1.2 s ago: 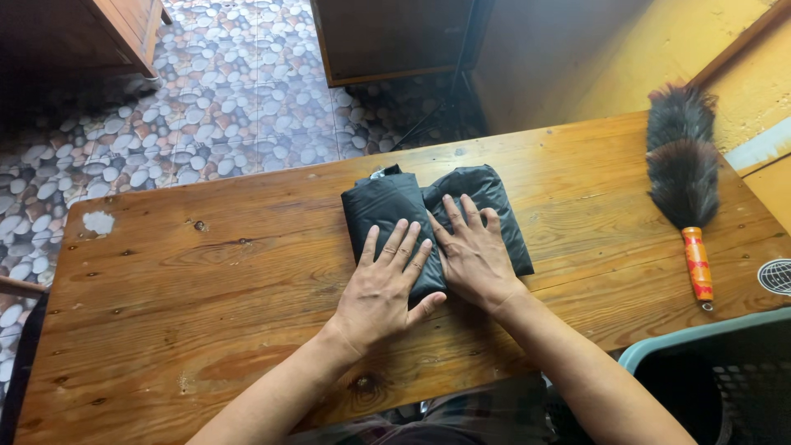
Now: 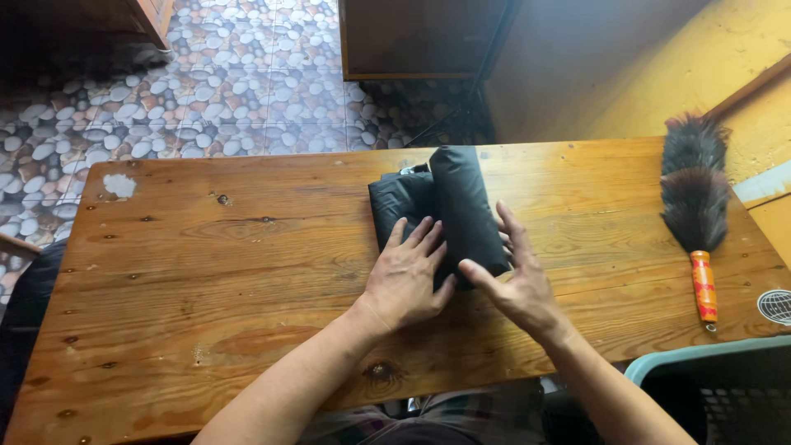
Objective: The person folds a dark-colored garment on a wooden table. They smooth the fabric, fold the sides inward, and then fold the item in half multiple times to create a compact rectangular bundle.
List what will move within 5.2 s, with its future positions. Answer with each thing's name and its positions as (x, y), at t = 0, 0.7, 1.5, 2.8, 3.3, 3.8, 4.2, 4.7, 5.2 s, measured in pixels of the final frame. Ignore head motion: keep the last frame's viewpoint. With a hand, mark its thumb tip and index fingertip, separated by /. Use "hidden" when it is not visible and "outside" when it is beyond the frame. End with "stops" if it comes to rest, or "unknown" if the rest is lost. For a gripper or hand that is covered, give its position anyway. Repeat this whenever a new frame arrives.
black folded garment: (442, 220) (413, 227) (446, 230) (427, 262) (421, 260) (418, 265) (418, 268) (422, 269) (424, 271)
left hand: (454, 282)/(448, 242) (411, 214)/(375, 193) (424, 226)/(388, 188) (382, 258)/(383, 224) (363, 238)/(371, 226) (383, 234)/(367, 232) (383, 247)/(373, 199) (424, 242)/(386, 209) (427, 247)/(385, 215)
right hand: (461, 271)/(499, 205) (424, 293)/(414, 240) (466, 213)/(476, 200) (435, 217)/(433, 201) (419, 224)/(427, 204) (414, 226)/(423, 202) (405, 229)/(401, 202) (407, 235)/(399, 205) (409, 234)/(397, 204)

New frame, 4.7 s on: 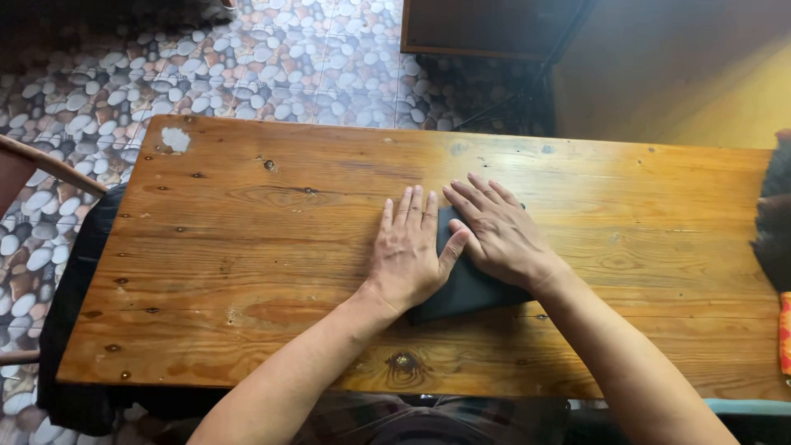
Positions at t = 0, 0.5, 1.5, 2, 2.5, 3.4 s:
black folded garment: (462, 265) (463, 267) (462, 269) (470, 261) (462, 230) (419, 186)
left hand: (469, 237)/(432, 196) (472, 243)/(430, 202) (461, 246)/(435, 204) (465, 242)/(442, 186) (434, 197)/(421, 204) (374, 144)/(374, 162)
right hand: (451, 227)/(446, 193) (453, 226)/(444, 191) (442, 198)/(457, 219) (459, 198)/(475, 209) (468, 189)/(480, 180) (506, 161)/(507, 139)

